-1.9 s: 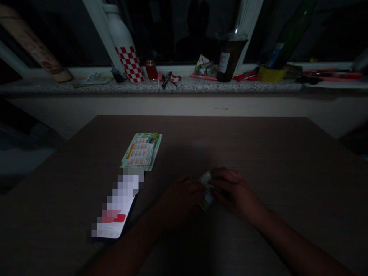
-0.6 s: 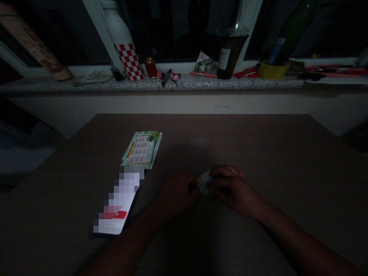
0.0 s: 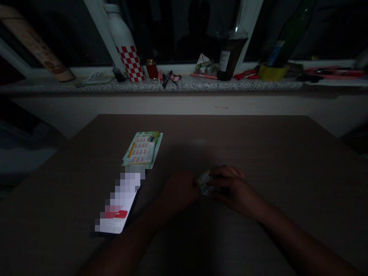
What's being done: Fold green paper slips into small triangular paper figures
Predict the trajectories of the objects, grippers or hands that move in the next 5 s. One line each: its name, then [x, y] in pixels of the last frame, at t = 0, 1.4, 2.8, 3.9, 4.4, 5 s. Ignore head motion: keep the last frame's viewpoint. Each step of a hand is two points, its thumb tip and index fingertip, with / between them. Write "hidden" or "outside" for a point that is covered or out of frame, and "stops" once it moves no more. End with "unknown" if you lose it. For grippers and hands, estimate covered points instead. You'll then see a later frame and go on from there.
folded green printed paper slip: [205, 183] [207, 180] [206, 183] [210, 185] [211, 185] [213, 187]
left hand: [198, 186]/[197, 189] [211, 191]/[200, 187] [200, 192]/[203, 190] [205, 190]/[206, 190] [210, 193]/[208, 195] [210, 192]/[208, 195]
right hand: [214, 193]/[206, 185] [216, 193]/[203, 185] [214, 195]/[204, 185] [218, 192]/[214, 191] [215, 195]/[213, 196] [216, 198]/[214, 200]

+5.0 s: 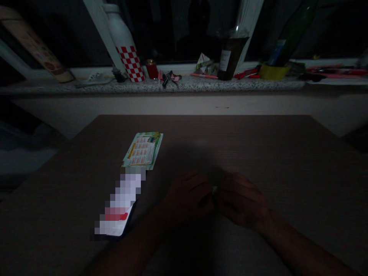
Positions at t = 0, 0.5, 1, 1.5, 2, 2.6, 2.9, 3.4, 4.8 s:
folded green printed paper slip: [214, 189] [213, 188] [212, 182] [211, 188] [213, 188] [214, 187] [210, 183] [213, 188] [212, 189]
left hand: [211, 194]/[209, 197] [203, 191]/[205, 193] [200, 187]/[201, 177] [207, 189]/[209, 190] [210, 192]/[211, 192] [208, 197]/[211, 197] [201, 191]/[205, 189] [206, 190]/[207, 191] [202, 188]/[201, 192]
right hand: [218, 200]/[216, 202] [223, 200]/[220, 202] [230, 188]/[228, 187] [218, 186]/[217, 186] [216, 190]/[217, 192] [222, 185]/[222, 187] [229, 175]/[229, 178] [220, 188]/[218, 185] [223, 197]/[221, 197]

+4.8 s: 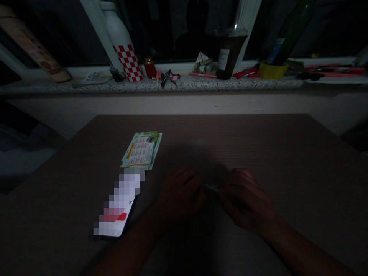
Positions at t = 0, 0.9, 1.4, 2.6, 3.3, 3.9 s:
folded green printed paper slip: [211, 189] [207, 186] [207, 186] [209, 187] [209, 186] [209, 181]
left hand: [201, 187]/[201, 192] [205, 201]/[212, 180] [202, 197]/[206, 189] [201, 193]/[204, 190] [203, 185]/[202, 186] [203, 185]/[202, 185]
right hand: [222, 196]/[220, 197] [215, 193]/[208, 183] [216, 197]/[206, 186] [221, 188]/[212, 187] [215, 184]/[212, 182] [209, 187]/[211, 184]

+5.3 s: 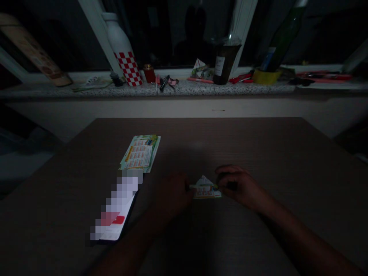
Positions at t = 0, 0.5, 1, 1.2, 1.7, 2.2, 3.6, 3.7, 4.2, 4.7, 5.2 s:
folded green printed paper slip: [205, 189] [204, 189] [206, 188] [207, 187] [205, 189] [201, 187] [203, 192] [203, 192] [204, 192] [205, 196] [206, 199]
left hand: [192, 190]/[187, 188] [187, 190]/[189, 184] [203, 191]/[202, 187] [204, 188]/[206, 190] [206, 189]/[206, 190] [206, 186]/[206, 187] [209, 191]/[210, 191] [210, 191]/[210, 191] [209, 191]/[208, 194] [210, 196]/[210, 198] [210, 199]/[210, 201]
right hand: [221, 187]/[218, 188] [219, 188]/[210, 176] [210, 187]/[207, 180] [211, 186]/[208, 183] [210, 188]/[208, 180] [214, 186]/[213, 176] [214, 188]/[216, 197] [214, 187]/[219, 198] [214, 186]/[222, 201] [214, 189]/[224, 206] [215, 191]/[228, 207]

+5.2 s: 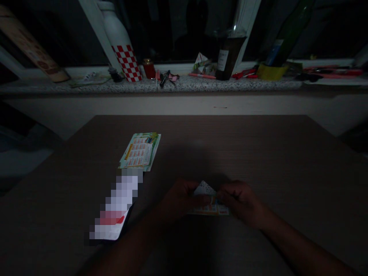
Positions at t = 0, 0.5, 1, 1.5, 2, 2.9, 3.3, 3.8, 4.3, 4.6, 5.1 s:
folded green printed paper slip: [207, 200] [204, 193] [208, 188] [216, 187] [211, 200] [214, 189] [213, 191] [212, 189] [214, 183] [212, 188] [205, 193]
left hand: [212, 201]/[211, 202] [208, 192]/[209, 192] [200, 192]/[210, 188] [218, 213]/[219, 191] [210, 194]/[211, 197] [210, 200]/[209, 201] [205, 196]/[203, 198] [207, 196]/[209, 196] [199, 184]/[200, 185] [209, 192]/[211, 189] [211, 191]/[212, 193]
right hand: [217, 192]/[230, 208] [216, 184]/[226, 202] [222, 182]/[220, 191] [222, 185]/[222, 188] [218, 193]/[218, 197] [214, 200]/[217, 204] [215, 202]/[217, 204] [218, 199]/[215, 196] [224, 184]/[220, 179] [217, 190]/[213, 187] [215, 191]/[215, 180]

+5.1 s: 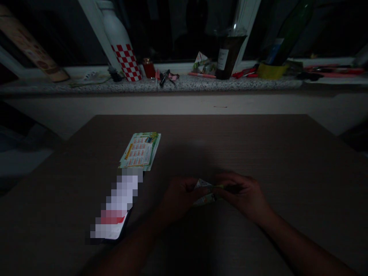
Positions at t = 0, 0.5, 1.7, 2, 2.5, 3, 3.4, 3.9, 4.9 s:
folded green printed paper slip: [205, 192] [205, 193] [212, 201] [211, 196] [211, 196] [204, 189] [204, 192] [203, 197] [203, 202]
left hand: [211, 190]/[212, 192] [209, 189]/[209, 191] [211, 196]/[213, 203] [207, 191]/[208, 198] [207, 191]/[210, 194] [206, 189]/[204, 186] [210, 190]/[205, 195] [211, 195]/[205, 198] [211, 201]/[204, 205]
right hand: [215, 190]/[215, 179] [217, 189]/[216, 180] [218, 198]/[228, 196] [222, 196]/[225, 184] [221, 192]/[227, 186] [220, 189]/[222, 179] [218, 189]/[214, 186] [220, 191]/[215, 197] [214, 199]/[217, 208]

